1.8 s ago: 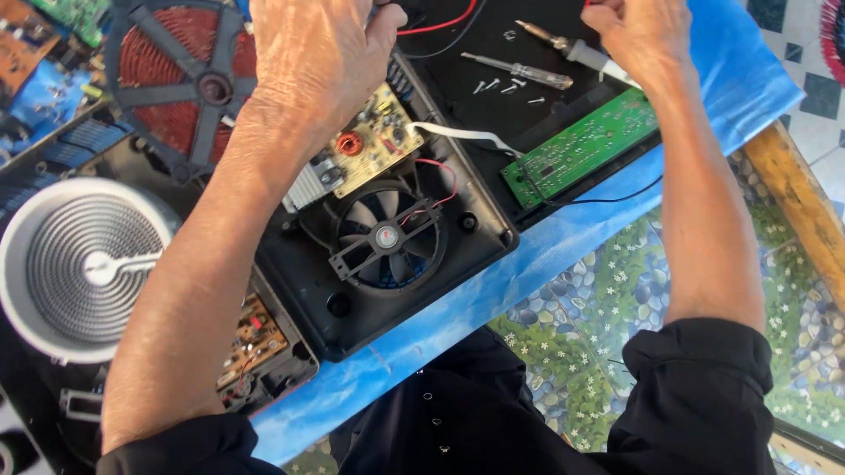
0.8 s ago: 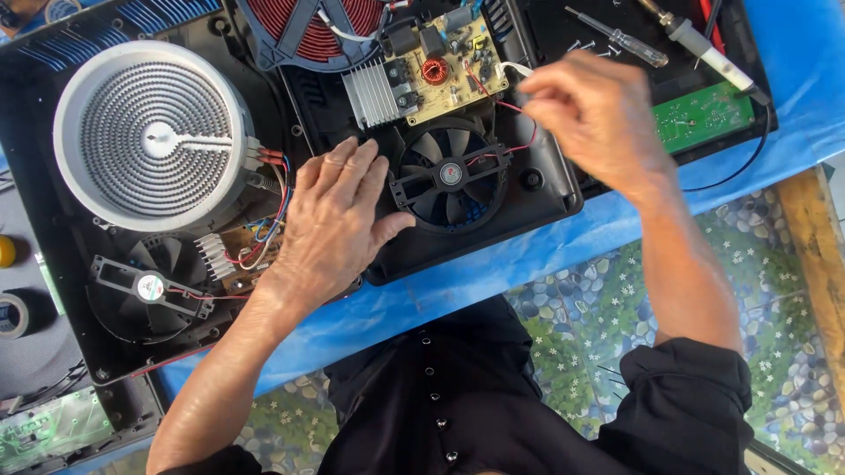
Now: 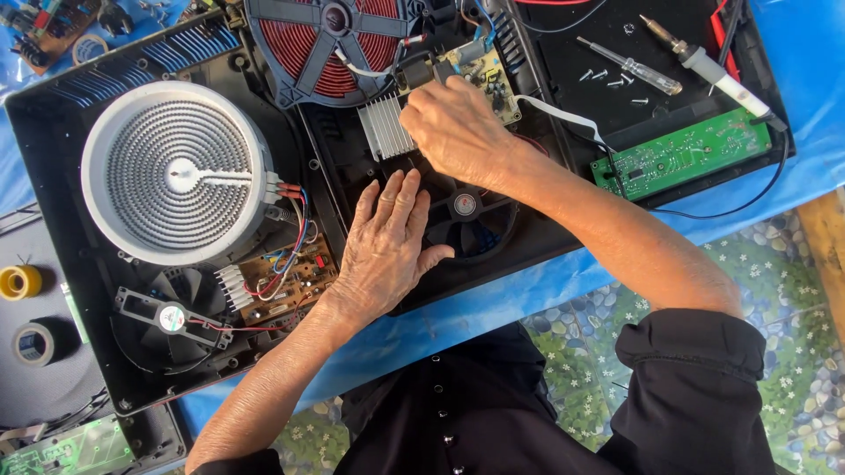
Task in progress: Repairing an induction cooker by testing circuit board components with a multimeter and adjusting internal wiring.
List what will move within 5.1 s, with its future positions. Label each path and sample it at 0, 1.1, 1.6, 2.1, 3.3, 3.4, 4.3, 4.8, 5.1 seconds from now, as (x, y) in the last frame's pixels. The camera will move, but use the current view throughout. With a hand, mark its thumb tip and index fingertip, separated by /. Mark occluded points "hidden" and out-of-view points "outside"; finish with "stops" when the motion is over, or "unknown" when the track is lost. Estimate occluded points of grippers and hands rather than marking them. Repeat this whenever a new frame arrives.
copper induction coil in black spoked frame: (335, 20) (335, 20) (327, 48) (360, 40) (460, 46) (459, 46) (440, 62) stops
left hand: (451, 249)/(419, 195) (307, 34)/outside outside/(263, 5) outside (455, 109)/(484, 59) (459, 107)/(484, 59) (461, 118)/(489, 74) (463, 123)/(491, 78) (467, 127)/(492, 83)
right hand: (419, 124)/(421, 122) (602, 89)/(604, 92) (547, 77)/(551, 74) (568, 87)/(572, 86) (488, 103)/(487, 97) (485, 100)/(490, 99) (488, 130)/(485, 131) (480, 135)/(486, 135) (474, 139)/(490, 141)

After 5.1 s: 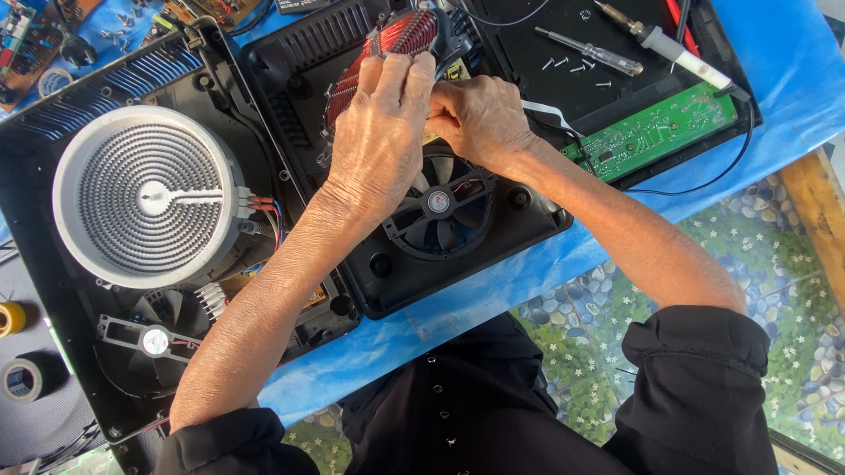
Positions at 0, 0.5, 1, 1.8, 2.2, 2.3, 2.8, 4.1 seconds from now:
copper induction coil in black spoked frame: (387, 55) (388, 65) (386, 87) (393, 102) (397, 100) (394, 100) (398, 100) (390, 112)
left hand: (413, 106)/(426, 58) (416, 109)/(430, 64) (427, 121)/(438, 90) (436, 142)/(453, 121) (400, 126)/(403, 82) (357, 109)/(342, 59) (339, 95)/(330, 73) (320, 101)/(312, 83)
right hand: (428, 120)/(443, 120) (428, 121)/(443, 120) (493, 94)/(488, 93) (491, 118)/(490, 111) (485, 126)/(485, 108) (485, 124)/(483, 104) (486, 124)/(489, 107) (480, 131)/(483, 114)

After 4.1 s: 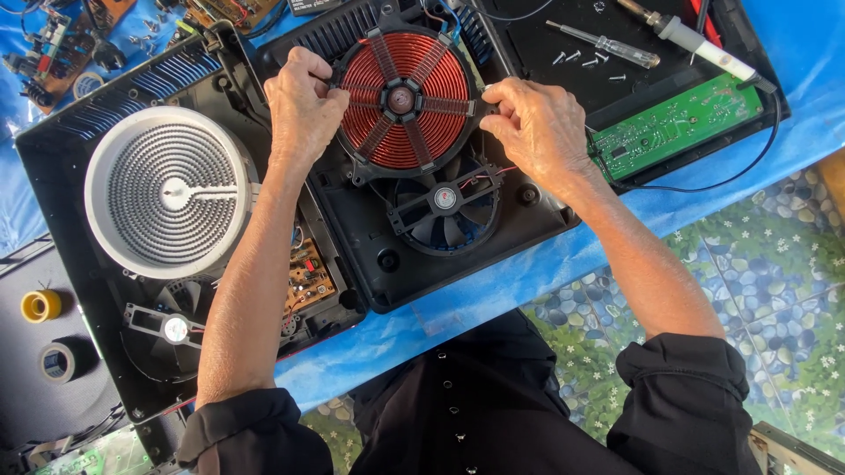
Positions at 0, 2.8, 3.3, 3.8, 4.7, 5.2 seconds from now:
copper induction coil in black spoked frame: (400, 100) (417, 89) (414, 91) (398, 94) (403, 96) (411, 94)
left hand: (334, 89)/(325, 71) (333, 67)/(346, 45) (343, 69)/(350, 44) (451, 102)/(424, 53) (446, 153)/(444, 75) (435, 148)/(446, 88)
right hand: (487, 120)/(489, 103) outside unknown

